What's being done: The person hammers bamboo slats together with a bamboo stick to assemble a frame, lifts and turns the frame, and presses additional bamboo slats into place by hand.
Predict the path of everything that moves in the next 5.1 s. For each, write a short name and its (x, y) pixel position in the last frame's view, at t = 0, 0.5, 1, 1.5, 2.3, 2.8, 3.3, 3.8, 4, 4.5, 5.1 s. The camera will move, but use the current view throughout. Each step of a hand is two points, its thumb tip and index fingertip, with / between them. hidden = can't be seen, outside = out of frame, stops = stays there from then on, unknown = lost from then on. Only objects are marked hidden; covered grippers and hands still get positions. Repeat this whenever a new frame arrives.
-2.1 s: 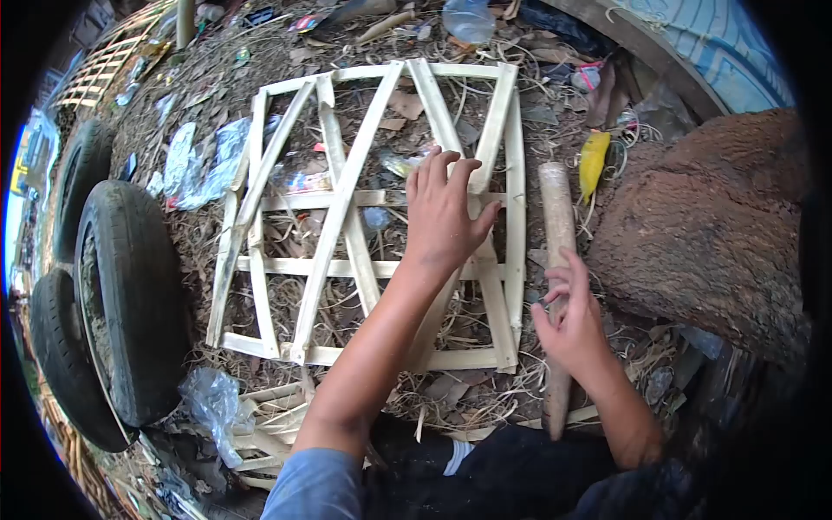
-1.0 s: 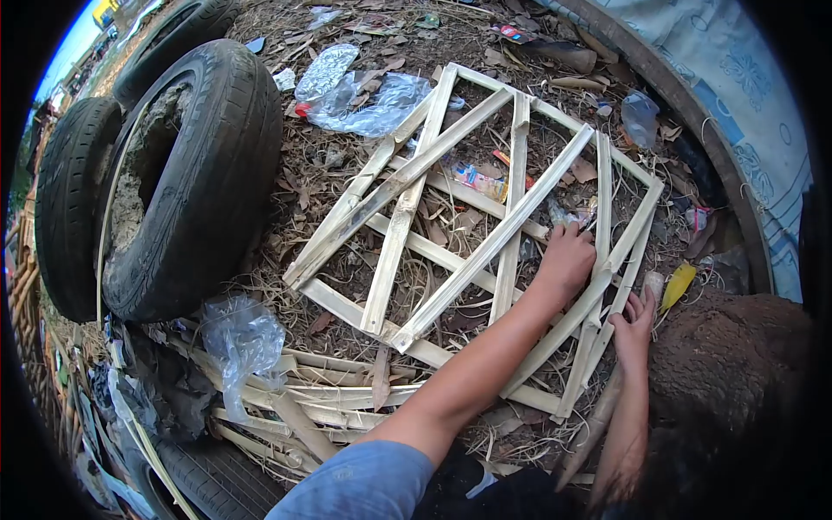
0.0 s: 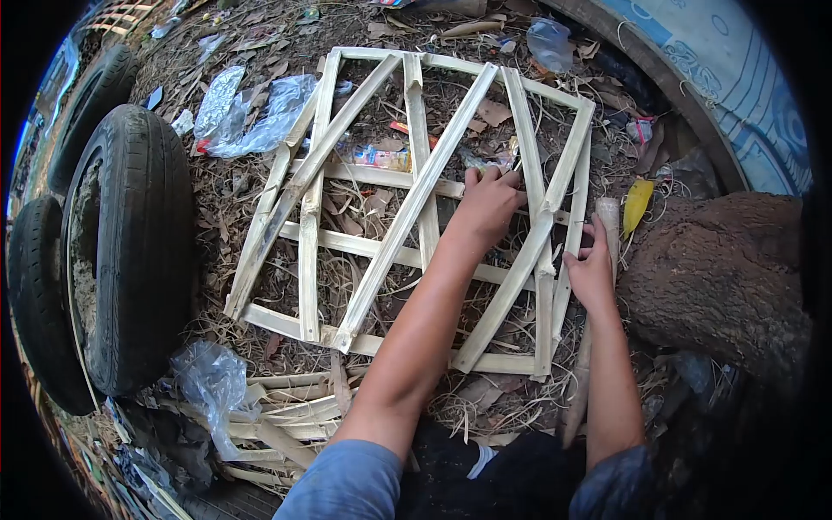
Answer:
flat bamboo slat with dark streak: (445, 187) (451, 192) (448, 193) (449, 189) (442, 188) (444, 191) (468, 188) (462, 188) (458, 187) (465, 188) (468, 191)
left hand: (497, 215)/(520, 204) (351, 187)/(367, 147) (331, 174)/(331, 167) (334, 171)/(326, 149) (333, 180)/(316, 181) (337, 184)/(318, 180) (508, 216)/(523, 189) (478, 196)/(498, 187) (474, 195)/(496, 188) (483, 204)/(508, 186) (592, 236)/(588, 208)
right hand: (567, 255)/(596, 215) (565, 254)/(594, 219) (566, 255)/(594, 220) (567, 256)/(593, 222) (567, 257)/(591, 221) (565, 256)/(589, 225) (563, 254)/(593, 224) (565, 253)/(593, 223) (566, 253)/(585, 225) (571, 266)/(590, 239) (568, 398)/(591, 376)

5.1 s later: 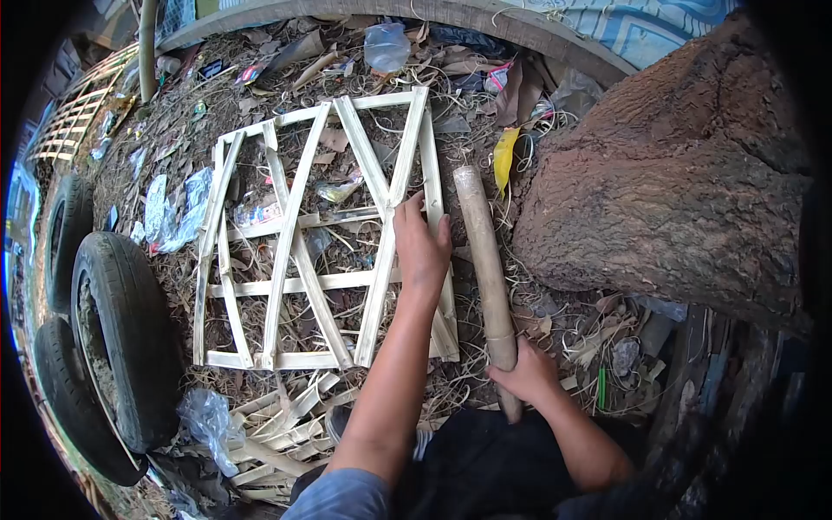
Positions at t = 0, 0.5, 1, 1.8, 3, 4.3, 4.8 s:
thick bamboo stick: (493, 291) (524, 286) (508, 274) stops
left hand: (440, 213)/(419, 191) (434, 212)/(421, 209) (431, 210)/(418, 217) stops
right hand: (491, 371)/(519, 342) (542, 365)/(555, 332) (546, 355)/(557, 329) (549, 356)/(561, 327) (552, 358)/(562, 324) stops

